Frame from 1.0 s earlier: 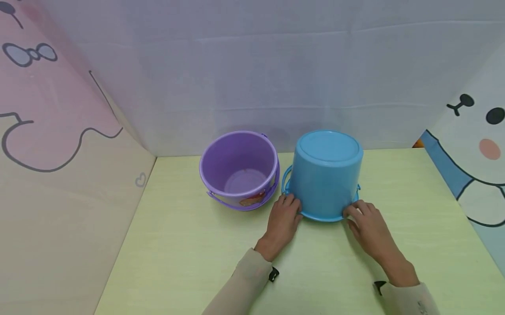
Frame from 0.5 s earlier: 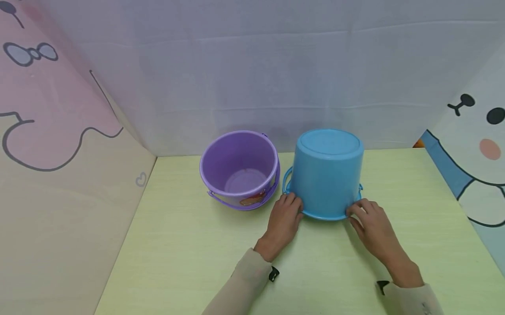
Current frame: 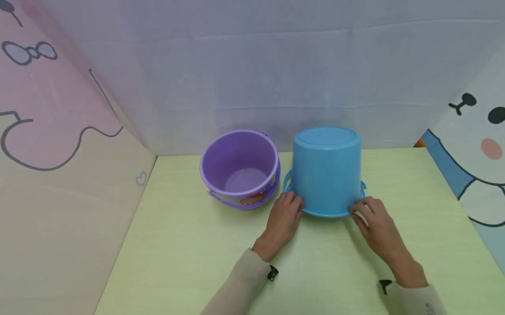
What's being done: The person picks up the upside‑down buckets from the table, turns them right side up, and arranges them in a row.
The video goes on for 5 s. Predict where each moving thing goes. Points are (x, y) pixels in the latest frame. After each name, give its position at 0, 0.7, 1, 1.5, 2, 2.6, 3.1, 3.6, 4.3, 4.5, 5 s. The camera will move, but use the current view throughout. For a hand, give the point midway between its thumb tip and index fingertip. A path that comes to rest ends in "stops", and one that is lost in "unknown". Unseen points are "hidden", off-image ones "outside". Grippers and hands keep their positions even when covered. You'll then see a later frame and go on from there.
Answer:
left hand: (301, 211) (300, 207) (300, 206) (301, 203) (301, 201) (301, 197) (299, 196) (297, 195) stops
right hand: (351, 216) (353, 212) (353, 210) (356, 205) (358, 200) (357, 192) (358, 190) (366, 195) (365, 203) stops

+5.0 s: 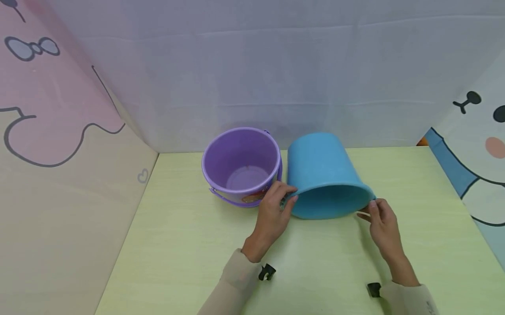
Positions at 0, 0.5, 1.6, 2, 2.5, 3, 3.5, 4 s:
blue plastic bucket: (326, 177) (329, 181) (331, 187) (333, 188) (336, 184) (335, 179) (333, 173) (332, 170)
left hand: (297, 195) (297, 192) (294, 189) (291, 185) (293, 184) (293, 183) (294, 183) (295, 177)
right hand: (366, 204) (371, 203) (376, 195) (377, 193) (380, 192) (378, 187) (377, 181) (375, 171)

